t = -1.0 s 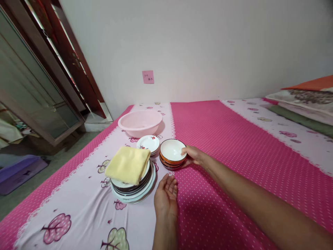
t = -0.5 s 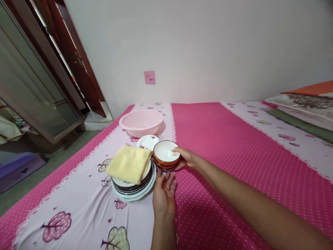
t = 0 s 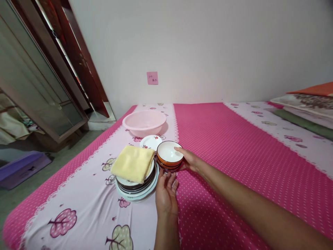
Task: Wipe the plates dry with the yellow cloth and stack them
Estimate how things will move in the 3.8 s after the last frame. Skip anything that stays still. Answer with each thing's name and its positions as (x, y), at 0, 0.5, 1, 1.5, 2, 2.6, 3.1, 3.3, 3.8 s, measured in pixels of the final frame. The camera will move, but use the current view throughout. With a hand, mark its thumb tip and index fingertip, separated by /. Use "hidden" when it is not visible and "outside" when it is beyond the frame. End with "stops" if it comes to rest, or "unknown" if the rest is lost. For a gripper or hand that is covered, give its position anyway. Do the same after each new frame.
right hand: (174, 148)/(171, 153) (173, 148)/(169, 151) (173, 147)/(169, 151) (172, 144)/(172, 146) (172, 144)/(173, 146) (171, 143)/(172, 142) (171, 145)/(174, 143) stops

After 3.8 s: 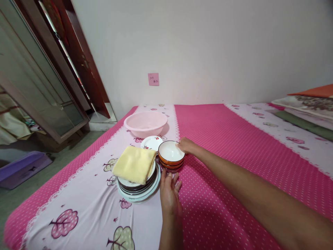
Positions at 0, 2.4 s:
stack of orange bowls with white interiors: (171, 155) (180, 159)
left hand: (169, 173)/(165, 166) outside
right hand: (174, 147)/(177, 145) outside

